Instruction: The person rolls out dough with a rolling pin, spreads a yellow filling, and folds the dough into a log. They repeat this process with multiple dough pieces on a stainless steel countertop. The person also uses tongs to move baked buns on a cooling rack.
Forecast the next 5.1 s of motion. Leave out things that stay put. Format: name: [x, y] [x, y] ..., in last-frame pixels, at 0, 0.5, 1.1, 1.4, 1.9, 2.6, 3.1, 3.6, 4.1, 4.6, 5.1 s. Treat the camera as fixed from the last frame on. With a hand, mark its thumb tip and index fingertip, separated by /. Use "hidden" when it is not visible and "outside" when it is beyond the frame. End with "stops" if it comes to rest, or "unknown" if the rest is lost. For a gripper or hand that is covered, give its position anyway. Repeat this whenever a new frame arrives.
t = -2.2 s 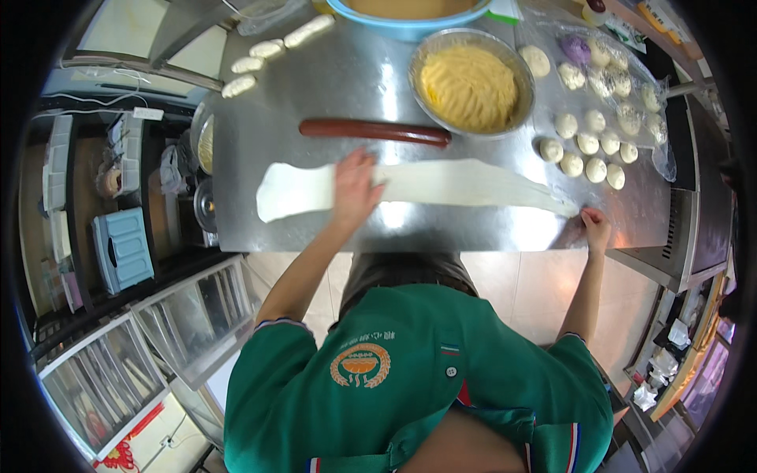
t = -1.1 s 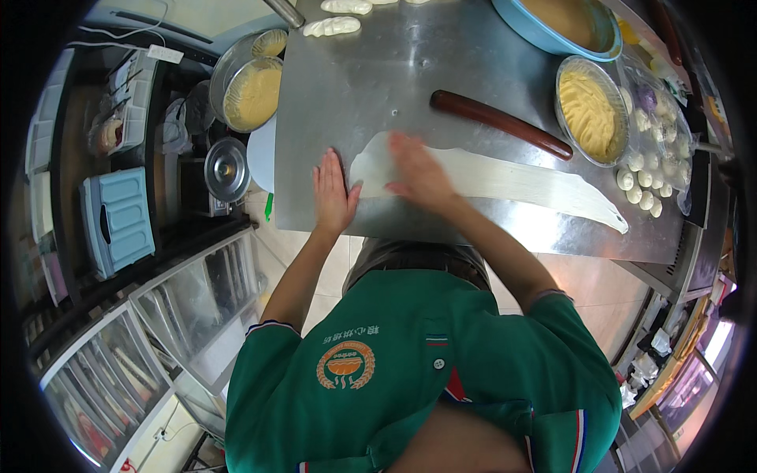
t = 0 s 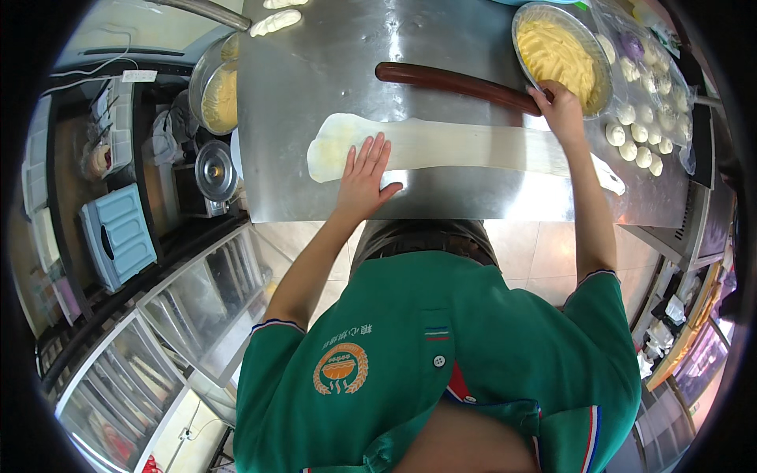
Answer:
long flat strip of white dough: [461, 147] [485, 145] [487, 146] [477, 145] [475, 146] [465, 144] [467, 144] [463, 145] [490, 147] [465, 145] [467, 143]
left hand: [409, 189]/[394, 143] [393, 200]/[392, 164] [394, 204]/[392, 161] [386, 211]/[390, 181] [363, 236]/[368, 223] [361, 171]/[340, 129] [422, 190]/[422, 142] [351, 172]/[332, 135] [329, 167]/[304, 139] [255, 248]/[251, 241] [278, 218]/[251, 217]
right hand: [532, 89]/[541, 85] [567, 179]/[569, 158] [543, 152]/[570, 133] [494, 157]/[540, 141] [533, 108]/[553, 94] [472, 175]/[493, 135] [563, 120]/[578, 107] [350, 195]/[352, 143] [575, 164]/[609, 171] [607, 189]/[622, 188] [610, 187]/[615, 181]

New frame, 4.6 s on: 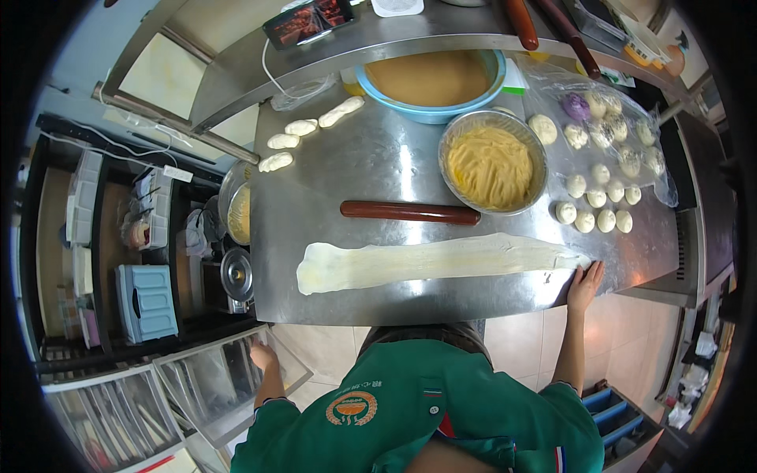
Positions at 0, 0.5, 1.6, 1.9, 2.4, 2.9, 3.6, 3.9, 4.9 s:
long flat strip of white dough: [438, 259] [437, 257] [423, 259] [423, 260] [406, 260] [399, 262] [399, 260] [386, 263] [357, 268]
left hand: [262, 342]/[259, 336] [280, 320]/[258, 316] [344, 273]/[330, 248] [321, 263]/[298, 243] [308, 272]/[283, 258] [308, 273]/[284, 258] unknown
right hand: [578, 267]/[595, 260] [578, 264]/[583, 256] [555, 270]/[552, 255] [549, 262]/[546, 251] [524, 278]/[516, 259] [495, 275]/[497, 250] [499, 260]/[501, 248] [472, 273]/[477, 245] [405, 282]/[408, 261]

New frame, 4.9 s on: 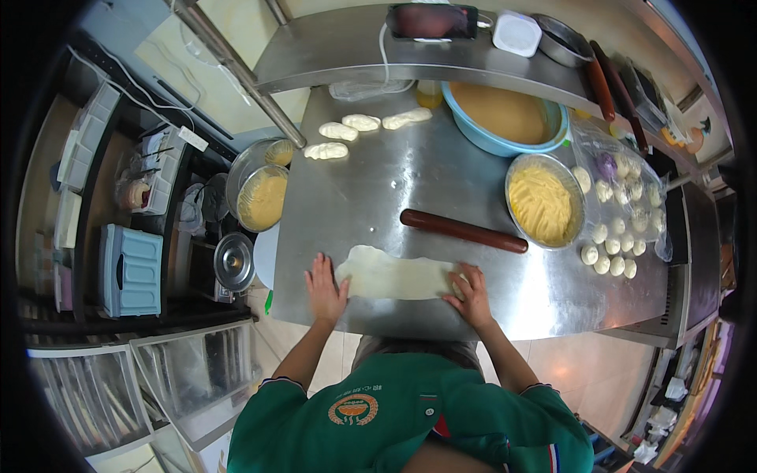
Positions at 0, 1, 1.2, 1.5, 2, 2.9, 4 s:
long flat strip of white dough: [397, 278] [384, 275] [373, 272] [372, 271] [367, 272] [344, 287] [378, 262]
left hand: [348, 281]/[326, 259] [369, 288]/[368, 253] [364, 293]/[362, 258] [363, 293]/[358, 257] [365, 292]/[360, 256] [354, 289]/[355, 254] [359, 260]/[358, 257]
right hand: [444, 299]/[452, 279] [400, 282]/[406, 268] [385, 287]/[389, 266] [381, 274]/[385, 262] [370, 275]/[369, 261] [367, 284]/[367, 263] [396, 270]/[396, 267]

